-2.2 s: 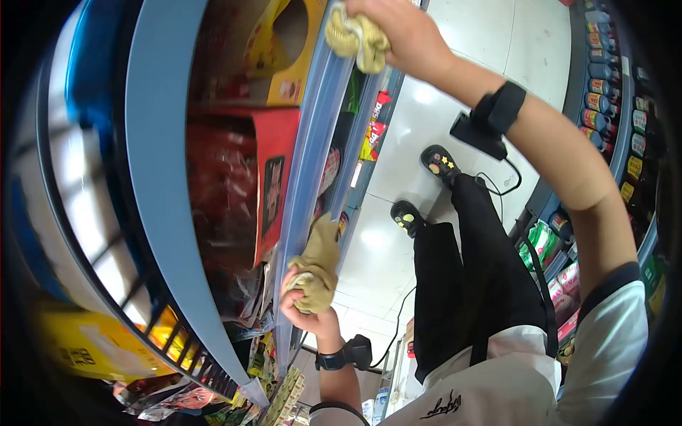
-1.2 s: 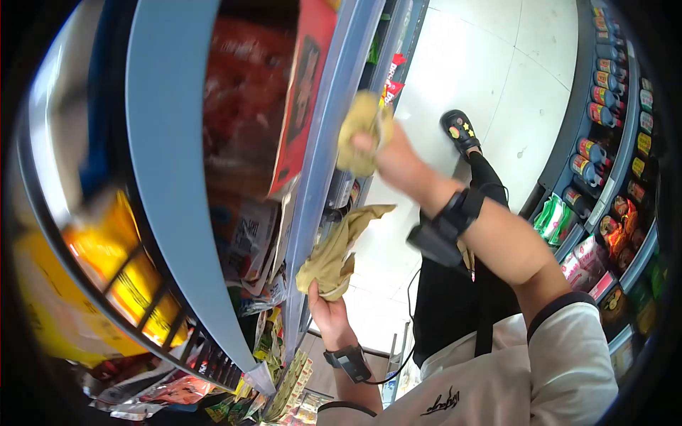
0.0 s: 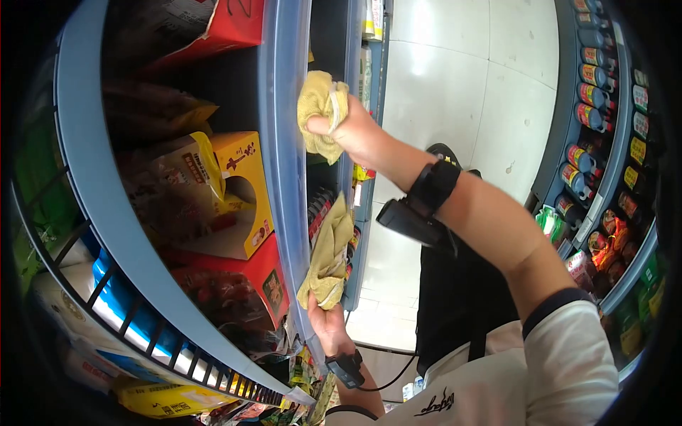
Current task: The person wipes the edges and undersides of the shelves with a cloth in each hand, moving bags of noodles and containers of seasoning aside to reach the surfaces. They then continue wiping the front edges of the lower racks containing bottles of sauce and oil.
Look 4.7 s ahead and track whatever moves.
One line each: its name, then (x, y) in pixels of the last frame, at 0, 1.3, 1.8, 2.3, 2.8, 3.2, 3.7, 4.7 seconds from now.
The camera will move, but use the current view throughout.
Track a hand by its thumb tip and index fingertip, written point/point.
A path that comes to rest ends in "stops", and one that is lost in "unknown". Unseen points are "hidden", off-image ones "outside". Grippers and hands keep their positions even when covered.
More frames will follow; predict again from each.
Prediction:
yellow cleaning cloth: (321, 112) (319, 197) (320, 172) (325, 179) (325, 229) (341, 265) (323, 269) outside
yellow cleaning cloth: (329, 259) (330, 271) (334, 264) (334, 268) (332, 277) (334, 292) (332, 296) (337, 264)
left hand: (309, 288)/(314, 273) (308, 282)/(316, 264) (309, 284)/(318, 265) (313, 281)/(324, 262) (314, 278)/(328, 261) (316, 286)/(316, 268) (318, 291)/(324, 273) (313, 292)/(322, 277)
right hand: (301, 127)/(300, 105) (306, 213)/(315, 183) (306, 182)/(311, 156) (308, 188)/(311, 165) (314, 237)/(313, 214) (333, 275)/(335, 252) (312, 280)/(318, 259) outside

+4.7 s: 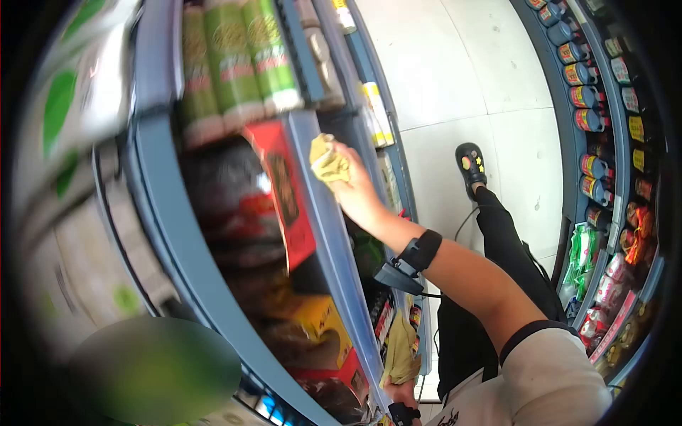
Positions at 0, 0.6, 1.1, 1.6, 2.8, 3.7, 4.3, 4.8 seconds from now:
yellow cleaning cloth: (328, 161) (336, 218) (338, 95) (377, 176) (398, 252) (412, 332) (411, 343) (412, 346)
yellow cleaning cloth: (402, 349) (399, 344) (410, 345) (441, 305) (443, 341) (442, 370) (432, 371) (433, 370)
left hand: (386, 374)/(392, 361) (385, 368)/(391, 359) (401, 362)/(406, 353) (422, 319)/(426, 310) (436, 352)/(437, 345) (436, 369)/(436, 364) (430, 372)/(430, 366) (432, 372)/(431, 366)
right hand: (328, 182)/(328, 148) (343, 226)/(326, 208) (342, 106)/(342, 78) (380, 186)/(376, 170) (402, 267)/(398, 254) (416, 332)/(411, 325) (414, 344)/(410, 339) (416, 347)/(409, 343)

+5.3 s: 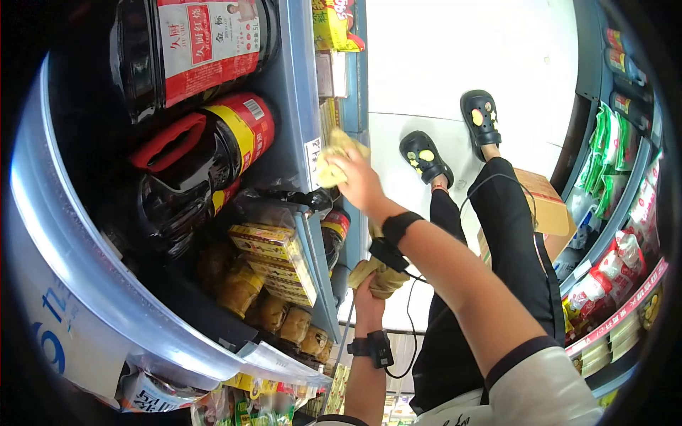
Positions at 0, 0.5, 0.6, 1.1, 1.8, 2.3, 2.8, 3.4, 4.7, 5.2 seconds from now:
yellow cleaning cloth: (335, 162) (329, 184) (337, 184) (334, 157) (320, 148) (331, 143) (326, 133) (336, 157) (327, 184) (325, 186)
yellow cleaning cloth: (377, 276) (369, 266) (368, 260) (349, 218) (332, 205) (333, 206) (325, 201) (346, 213) stops
left hand: (376, 275)/(373, 264) (371, 265)/(366, 252) (369, 263)/(362, 249) (347, 215)/(321, 199) (333, 198)/(336, 183) (330, 204)/(333, 186) (331, 207)/(328, 186) (340, 213)/(326, 190) (342, 217)/(331, 195) (341, 213)/(336, 194)
right hand: (340, 177)/(327, 159) (334, 193)/(323, 175) (341, 192)/(335, 174) (334, 163)/(331, 144) (328, 151)/(323, 137) (335, 149)/(336, 137) (335, 138)/(336, 128) (341, 166)/(330, 152) (340, 178)/(325, 171) (338, 179)/(323, 173)

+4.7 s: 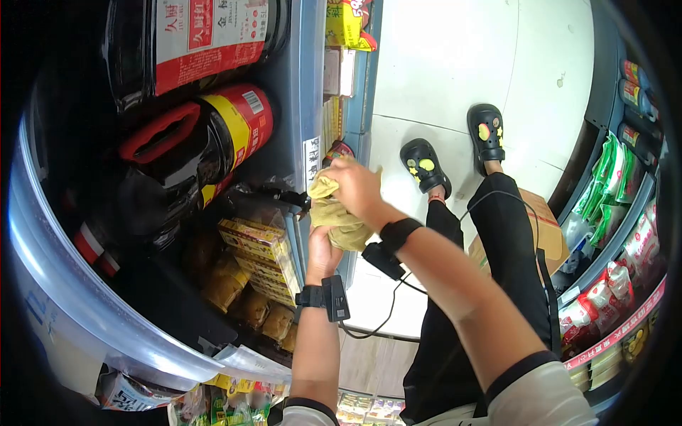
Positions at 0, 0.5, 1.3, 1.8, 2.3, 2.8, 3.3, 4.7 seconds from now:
yellow cleaning cloth: (323, 186) (321, 188) (334, 158) (436, 155) (517, 108) (540, 35) outside outside
yellow cleaning cloth: (341, 223) (342, 222) (338, 208) (352, 182) (334, 99) (386, 76) (379, 13) outside
left hand: (335, 221)/(326, 197) (334, 218)/(331, 196) (332, 207)/(328, 187) (329, 187)/(335, 172) (323, 114)/(325, 107) (369, 84)/(374, 83) (379, 12)/(377, 12) outside
right hand: (337, 182)/(322, 172) (335, 182)/(320, 174) (339, 172)/(326, 160) (434, 150)/(428, 149) (517, 99)/(507, 99) (544, 21)/(529, 26) outside outside

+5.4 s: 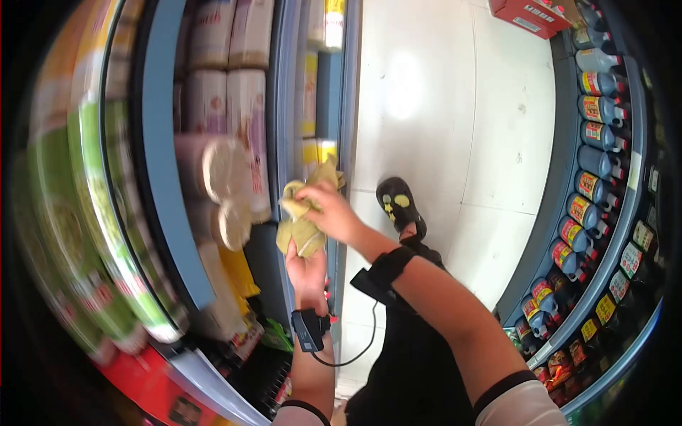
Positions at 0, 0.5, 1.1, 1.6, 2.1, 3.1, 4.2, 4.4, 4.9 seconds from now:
yellow cleaning cloth: (298, 199) (295, 32) (282, 46) (290, 88) (293, 70) (647, 118) (627, 174) (628, 188) (614, 227)
yellow cleaning cloth: (302, 235) (306, 222) (292, 134) (290, 150) (292, 135) (615, 65) (633, 105) (637, 117) (635, 168)
left hand: (292, 236)/(300, 220) (290, 239)/(296, 227) (269, 150)/(280, 134) (270, 154)/(279, 137) (270, 144)/(279, 129) (618, 63)/(613, 63) (635, 122)/(637, 106) (640, 121)/(636, 108) (634, 185)/(635, 160)
right hand: (305, 212)/(301, 197) (299, 31)/(307, 22) (292, 42)/(288, 31) (302, 94)/(292, 78) (297, 78)/(292, 70) unknown

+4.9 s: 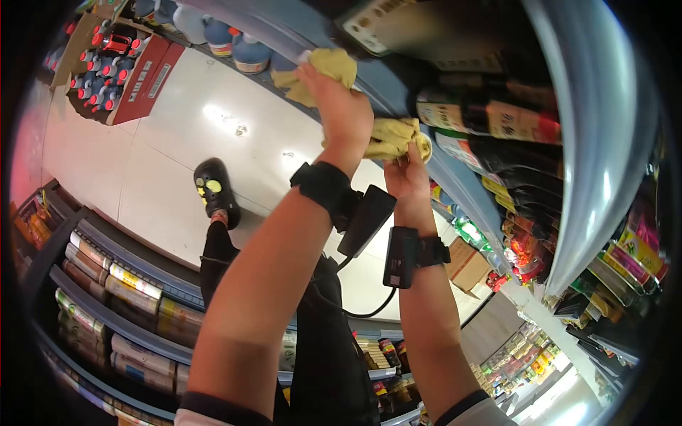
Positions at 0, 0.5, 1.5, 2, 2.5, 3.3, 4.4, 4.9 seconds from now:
yellow cleaning cloth: (396, 140) (439, 185) (481, 250) (475, 260) (487, 272) (495, 261) (489, 251) (489, 246)
yellow cleaning cloth: (323, 72) (382, 137) (474, 216) (474, 216) (486, 241) (484, 248) (484, 237) (477, 241)
left hand: (348, 91)/(312, 60) (377, 146)/(357, 116) (476, 222)/(476, 211) (477, 229)/(471, 209) (491, 244)/(490, 239) (491, 251)/(494, 245) (476, 242)/(487, 231) (477, 244)/(483, 230)
right hand: (413, 139)/(405, 132) (459, 190)/(452, 182) (491, 253)/(487, 245) (487, 265)/(482, 257) (492, 273)/(488, 268) (497, 262)/(495, 256) (479, 257)/(480, 256) (485, 251)/(484, 248)

